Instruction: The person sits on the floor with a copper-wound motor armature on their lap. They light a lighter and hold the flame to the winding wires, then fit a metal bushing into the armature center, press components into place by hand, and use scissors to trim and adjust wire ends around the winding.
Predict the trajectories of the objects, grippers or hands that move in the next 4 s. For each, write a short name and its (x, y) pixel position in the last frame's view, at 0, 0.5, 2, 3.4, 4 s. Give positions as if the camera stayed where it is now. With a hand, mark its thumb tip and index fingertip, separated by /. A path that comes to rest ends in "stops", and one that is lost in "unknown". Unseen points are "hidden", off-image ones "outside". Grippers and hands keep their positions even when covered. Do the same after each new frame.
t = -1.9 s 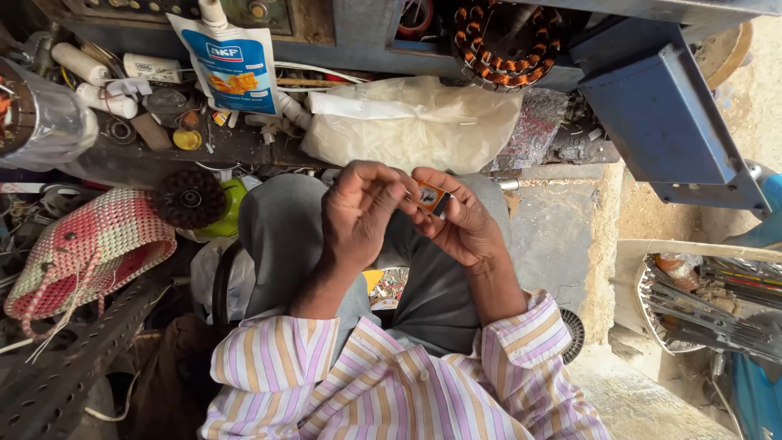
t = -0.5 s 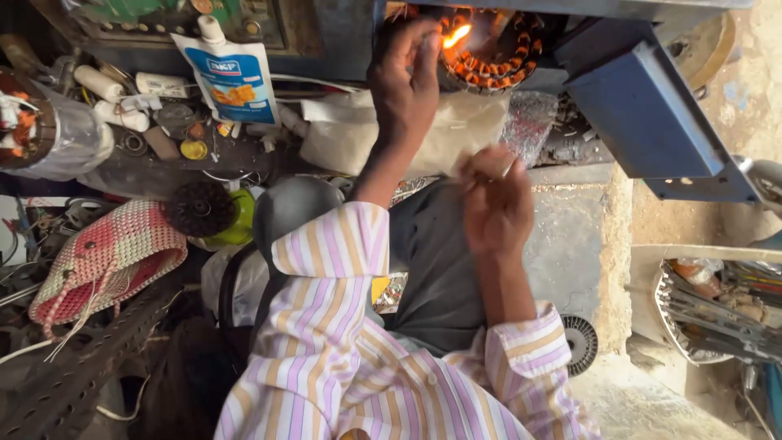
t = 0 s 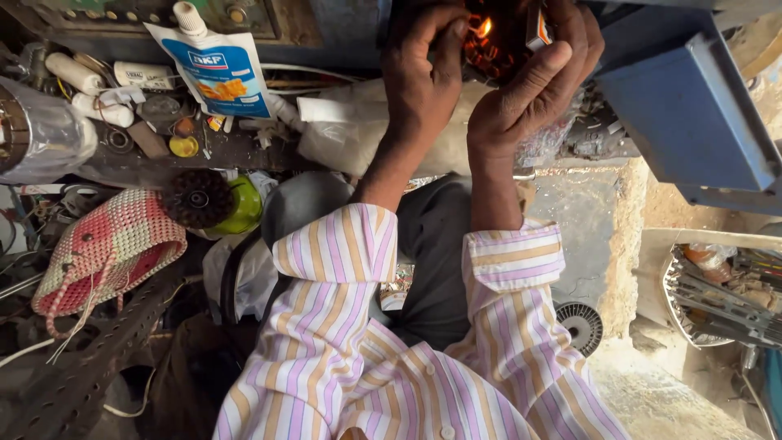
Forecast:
copper-wound motor armature: (499, 46) (499, 46) (499, 46) (492, 60) (486, 59)
right hand: (558, 57)/outside (553, 57)/(545, 0) outside outside outside

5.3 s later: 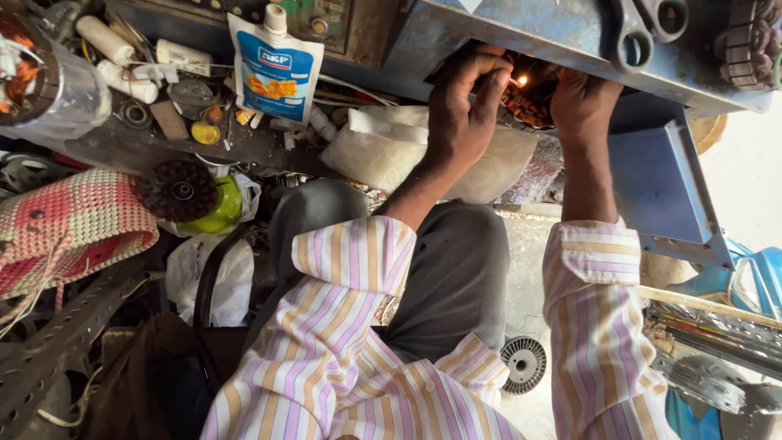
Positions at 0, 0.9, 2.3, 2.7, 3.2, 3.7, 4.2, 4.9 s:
copper-wound motor armature: (530, 94) (540, 103) (517, 108) (525, 111) (541, 111) (525, 151) (460, 185) (454, 187)
matchstick: (514, 81) (524, 86) (508, 89) (514, 99) (489, 122) (462, 147) (434, 174) (450, 185)
left hand: (505, 73)/(504, 66) (517, 74)/(515, 70) (501, 77)/(501, 74) (507, 85)/(505, 83) (509, 55)/(513, 63) (491, 86)/(497, 82) (424, 171)/(419, 157) (435, 174)/(425, 162)
right hand: (580, 49)/(573, 47) (589, 47)/(572, 39) (551, 50)/(535, 58) (558, 46)/(543, 53) (577, 54)/(564, 41) (542, 99)/(508, 99) (496, 173)/(470, 151) (503, 169)/(459, 150)

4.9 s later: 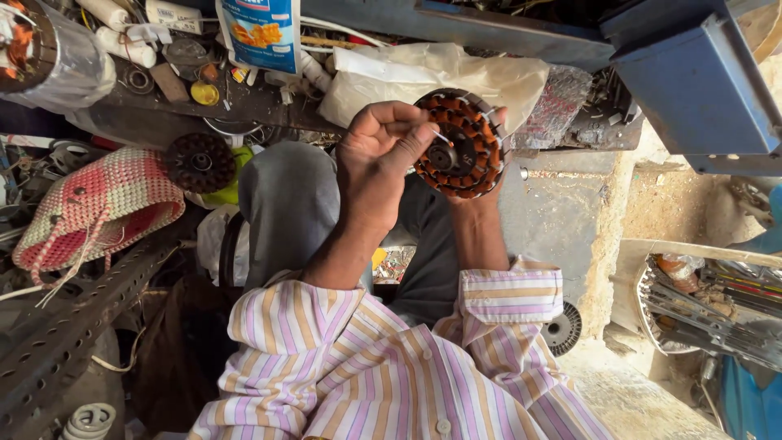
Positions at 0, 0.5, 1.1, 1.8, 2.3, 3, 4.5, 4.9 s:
copper-wound motor armature: (457, 144) (451, 144) (467, 138) (491, 103) (511, 110) stops
matchstick: (442, 138) (429, 133) (413, 126) hidden hidden hidden hidden hidden
left hand: (425, 127)/(415, 115) (433, 127)/(423, 109) (398, 123)/(385, 100) unknown
right hand: (509, 120)/(459, 103) (511, 114)/(464, 115) (512, 118)/(474, 97) (548, 83)/(505, 57) (557, 96)/(517, 75) (526, 141)/(523, 126) (504, 211)/(501, 204) (515, 210)/(501, 204)

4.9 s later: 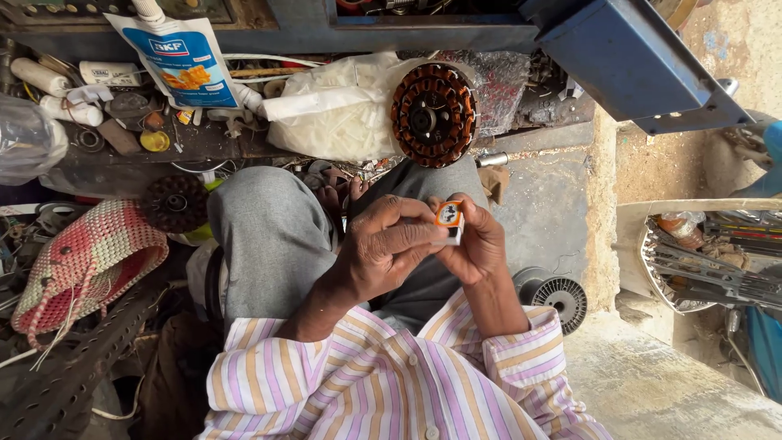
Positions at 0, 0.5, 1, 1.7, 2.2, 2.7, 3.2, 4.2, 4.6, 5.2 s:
small orange matchbox: (448, 220) (443, 233) (443, 212) (461, 165) (463, 59) (425, 69) (413, 87) (404, 93) stops
left hand: (438, 241)/(444, 223) (436, 254)/(438, 243) (407, 218)/(410, 208) (429, 169)/(426, 161) (402, 100)/(403, 94) (409, 102)/(413, 90) (413, 94)/(414, 89) stops
right hand: (469, 206)/(455, 201) (459, 210)/(433, 206) (473, 219)/(446, 191) (488, 182)/(475, 162) (498, 60)/(477, 42) (456, 49)/(430, 48) (435, 63)/(419, 66) (426, 72)/(407, 77) stops

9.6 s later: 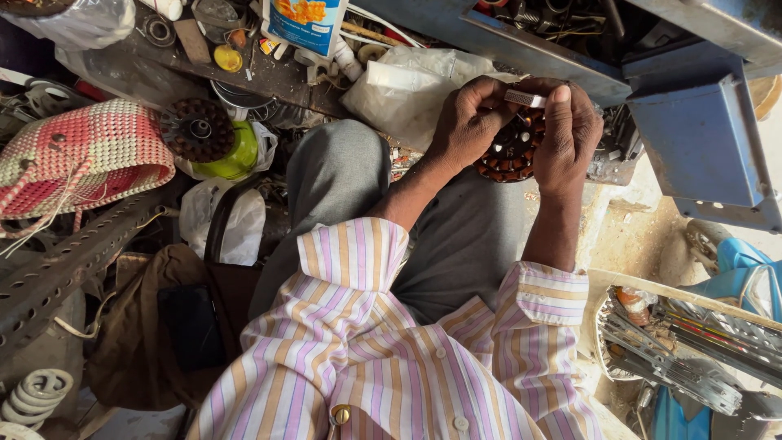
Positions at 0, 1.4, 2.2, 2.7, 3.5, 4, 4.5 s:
copper-wound motor armature: (512, 144) (512, 144) (512, 144) (547, 115) (510, 206) (508, 277) (492, 228)
small orange matchbox: (524, 98) (526, 92) (606, 118) (558, 192) (522, 162) (490, 135) (490, 135)
left hand: (515, 103)/(515, 100) (504, 101)/(503, 94) outside (558, 176)/(551, 31) (513, 273)/(519, 126) (491, 333)/(551, 207) (468, 265)/(544, 183)
right hand: (562, 87)/(529, 84) (575, 77)/(544, 87) (646, 134)/(625, 105) (593, 199)/(571, 184) (545, 116)/(582, 87) (519, 309)/(528, 263) (494, 256)/(518, 226)

